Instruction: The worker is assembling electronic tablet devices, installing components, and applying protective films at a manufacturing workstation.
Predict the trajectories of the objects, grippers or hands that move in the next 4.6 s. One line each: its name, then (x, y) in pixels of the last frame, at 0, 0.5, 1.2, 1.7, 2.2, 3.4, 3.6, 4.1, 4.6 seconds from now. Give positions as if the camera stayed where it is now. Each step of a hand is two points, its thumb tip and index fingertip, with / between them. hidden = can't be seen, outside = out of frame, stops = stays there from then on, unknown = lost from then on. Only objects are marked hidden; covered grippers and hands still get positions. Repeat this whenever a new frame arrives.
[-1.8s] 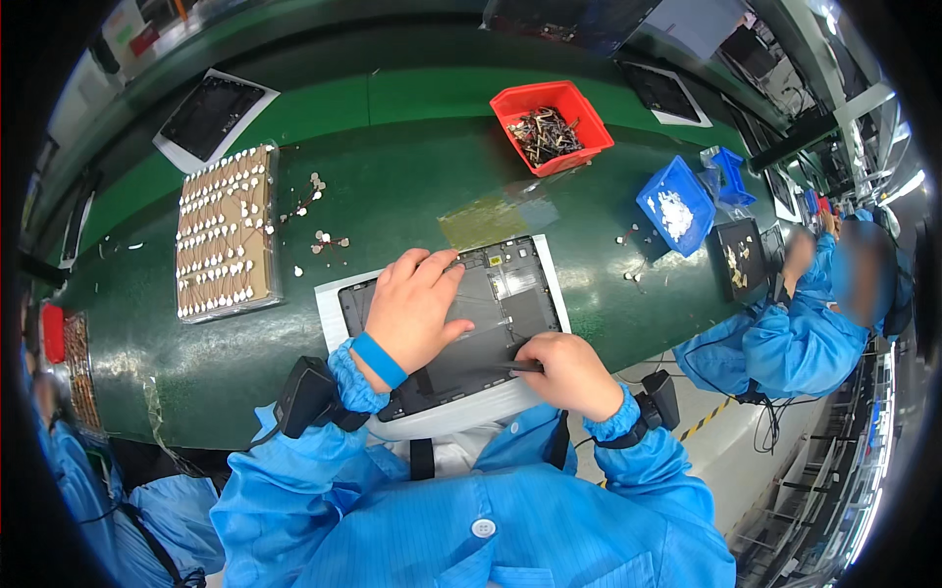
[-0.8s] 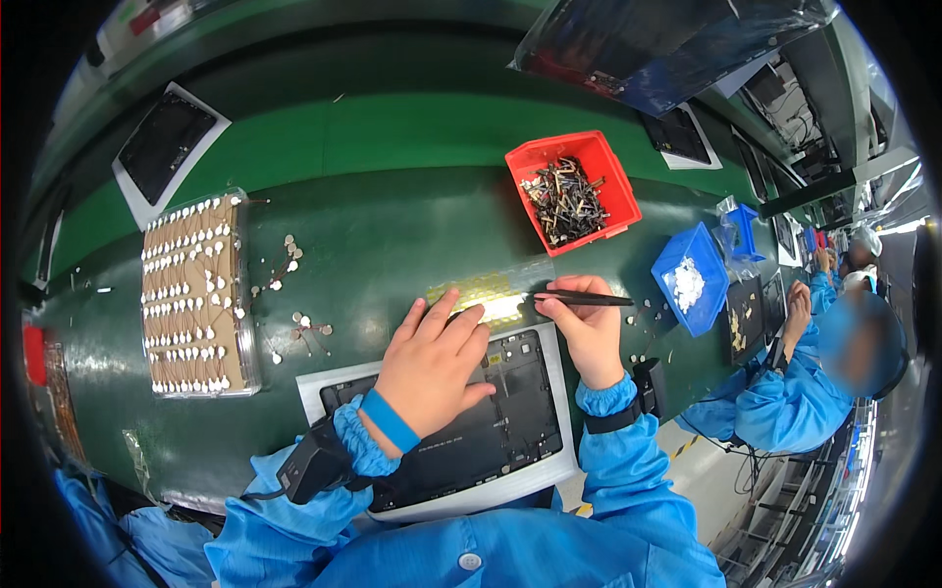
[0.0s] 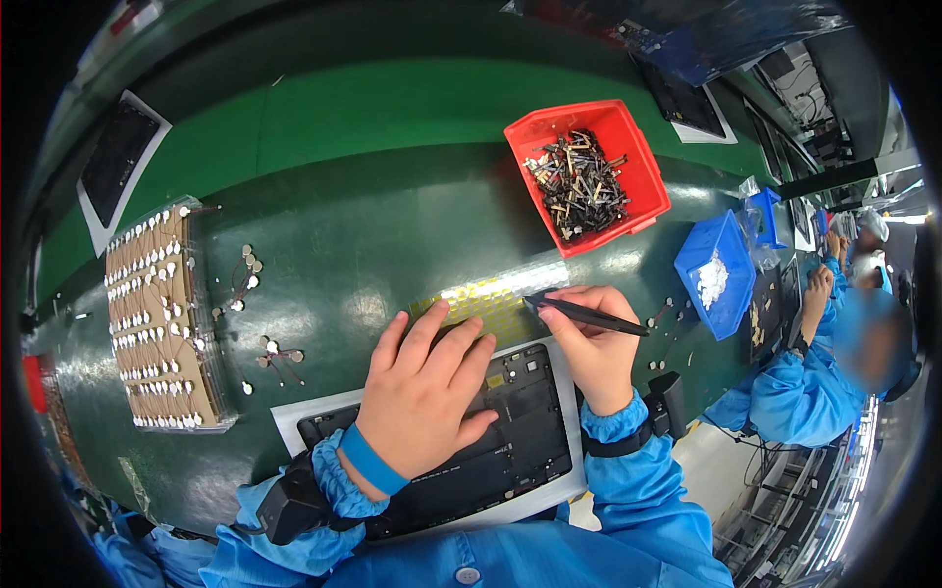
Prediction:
black tweezers: (589, 315) (596, 319) (607, 326) (558, 377) (547, 384) (537, 391) (540, 389) (639, 225) (561, 144)

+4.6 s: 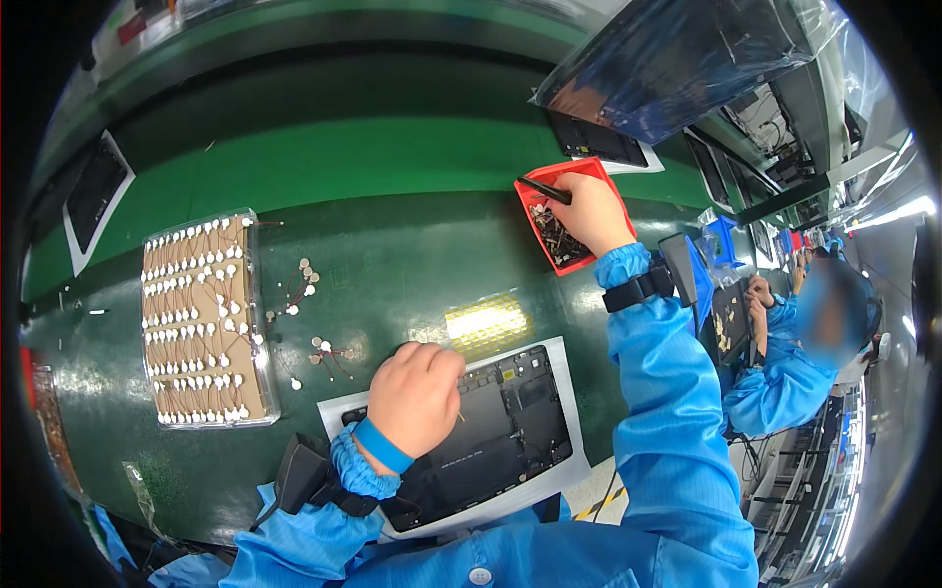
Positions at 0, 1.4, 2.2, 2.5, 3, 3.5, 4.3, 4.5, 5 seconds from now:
black tweezers: (551, 193) (545, 326) (649, 333) (624, 316) (643, 333) (641, 351) (646, 353) (647, 351) (643, 341)
black tablet housing with white sheet: (464, 435) (464, 435) (500, 444) (487, 451) (280, 124) (297, 97) (274, 104) stops
black tablet housing with white sheet: (599, 140) (599, 140) (599, 140) (599, 140) (599, 140) (599, 140) (514, 129) (451, 111) outside
left hand: (449, 380)/(454, 374) (446, 382)/(443, 373) (448, 393)/(446, 388) (450, 423)/(439, 403) (203, 96)/(230, 92) (286, 108)/(272, 94) (385, 123)/(391, 114) (330, 93)/(337, 101) outside
right hand: (552, 203)/(558, 195) (536, 345)/(545, 339) (649, 337)/(651, 325) (641, 324)/(638, 324) (642, 341)/(655, 335) (632, 347)/(640, 340) (639, 342)/(646, 334) (637, 341)/(643, 333) (633, 336)/(641, 325)

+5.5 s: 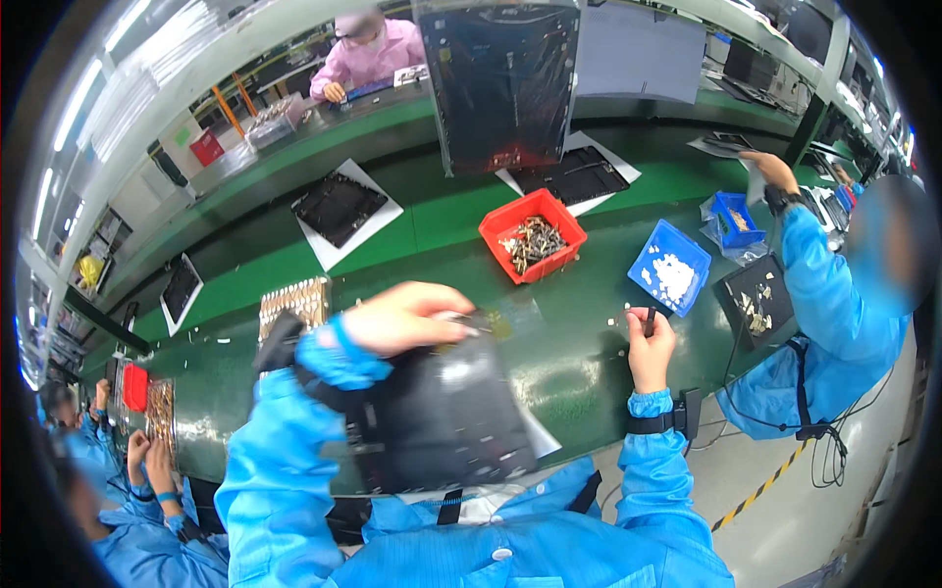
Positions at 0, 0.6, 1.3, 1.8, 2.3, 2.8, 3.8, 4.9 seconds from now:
black tweezers: (649, 322) (532, 454) (546, 424) (542, 312) (543, 313) (541, 313) (528, 373) (527, 379)
black tablet housing with white sheet: (434, 404) (460, 417) stops
left hand: (461, 335)/(471, 321) (453, 381)/(451, 359) (472, 381)/(473, 353) (477, 392)/(478, 352) (475, 392)/(478, 353) unknown
right hand: (632, 317)/(633, 315) (523, 461)/(524, 452) (530, 397)/(534, 392) (520, 318)/(524, 307) (520, 317)/(527, 311) (519, 317)/(526, 312) (507, 377)/(518, 371) (502, 383)/(515, 375)

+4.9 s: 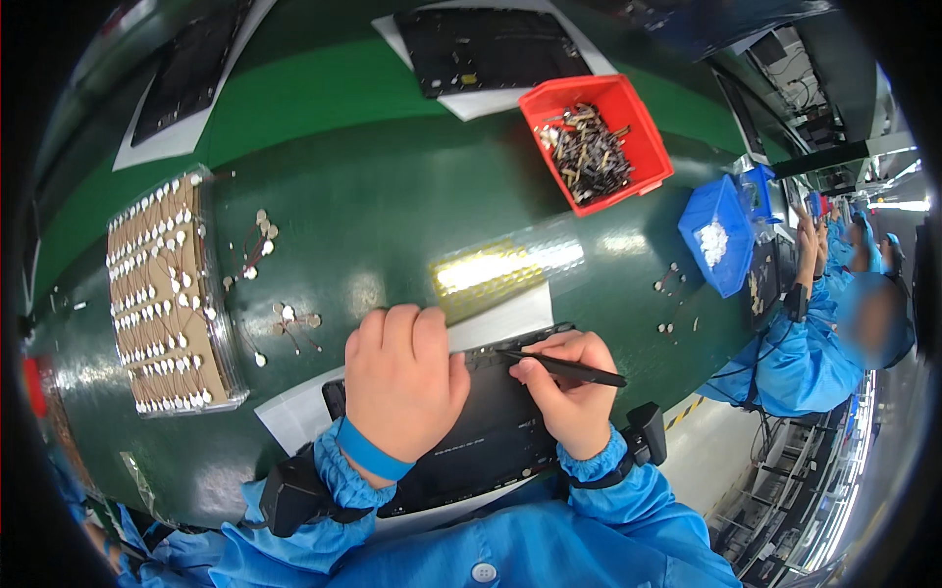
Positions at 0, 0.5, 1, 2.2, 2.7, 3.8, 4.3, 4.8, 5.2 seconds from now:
black tweezers: (567, 367) (588, 133) (560, 119) (568, 311) (567, 300) (541, 72) hidden hidden hidden
black tablet housing with white sheet: (459, 423) (459, 423) (459, 423) (459, 423) (459, 423) (359, 411) (184, 26) (276, 32) (322, 24)
black tablet housing with white sheet: (492, 51) (492, 51) (492, 51) (492, 51) (492, 51) (492, 51) (332, 90) (393, 64) (532, 37)
left hand: (448, 360)/(443, 326) (451, 364)/(438, 353) (455, 358)/(442, 346) (454, 343)/(439, 334) (456, 346)/(440, 338) (171, 319)/(185, 312) (146, 127)/(147, 108) (271, 107)/(242, 97) (311, 68)/(304, 71)
right hand: (525, 367)/(546, 358) (590, 147)/(595, 140) (562, 142)/(570, 128) (567, 327)/(575, 314) (567, 320)/(579, 309) (504, 100)/(497, 93) (404, 67)/(426, 57) (450, 42)/(459, 44) (619, 41)/(604, 41)

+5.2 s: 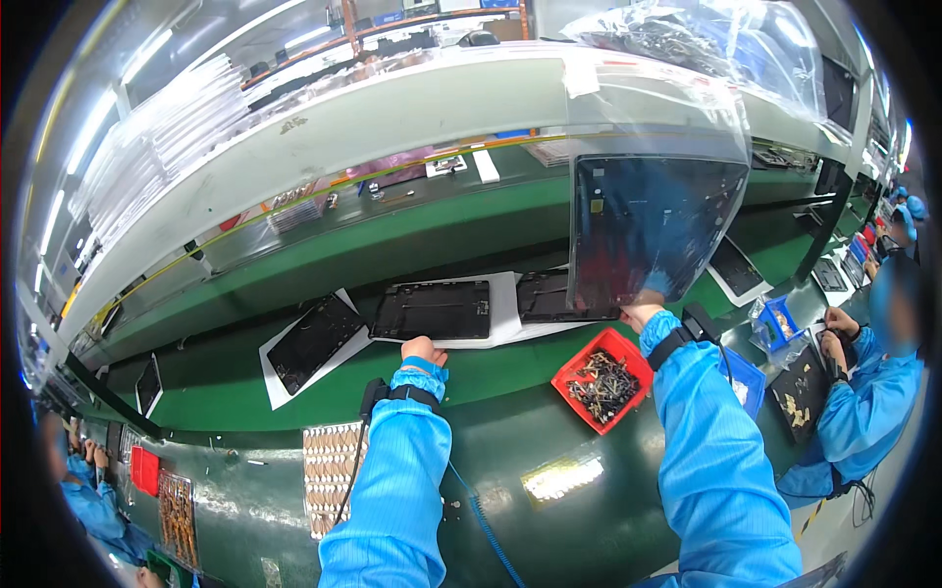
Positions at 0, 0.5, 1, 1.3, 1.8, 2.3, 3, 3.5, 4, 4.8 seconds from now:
black tweezers: hidden hidden (674, 516) outside (703, 469) (733, 449) (624, 554) (613, 554) (641, 419) (589, 358)
black tablet housing with white sheet: (433, 310) (423, 332) stops
black tablet housing with white sheet: (571, 295) (629, 358) (565, 520) (524, 542) (567, 550) (566, 534) (557, 536) (557, 532) (559, 538) (574, 555)
left hand: (431, 341)/(426, 341) (475, 362)/(483, 374) (467, 524)/(481, 509) (499, 486)/(511, 470) (607, 486)/(618, 485) outside outside outside outside (532, 586)/(526, 577)
right hand: (622, 280)/(616, 281) (677, 367)/(668, 361) (645, 534)/(645, 511) outside (702, 476)/(699, 467) (709, 457)/(712, 451) (613, 562)/(615, 553) (609, 564)/(613, 551) (622, 434)/(627, 422) (595, 371)/(597, 363)

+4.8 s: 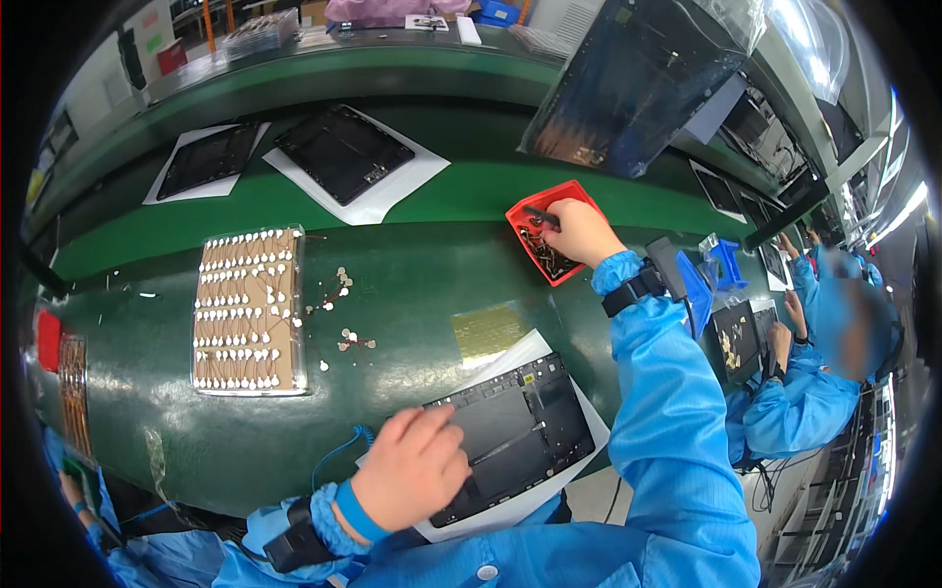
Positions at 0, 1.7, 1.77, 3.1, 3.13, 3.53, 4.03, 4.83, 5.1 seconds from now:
black tweezers: (543, 218) (606, 331) (601, 326) (578, 338) (580, 338) (586, 370) (561, 381) stops
left hand: (458, 474)/(454, 460) (497, 388)/(505, 355) (506, 384)/(514, 347) unknown
right hand: (547, 232)/(550, 225) (582, 319)/(578, 329) (579, 315)/(574, 323) (545, 338)/(556, 335) (546, 338)/(557, 335) (550, 371)/(563, 369) (529, 384)/(541, 380) stops

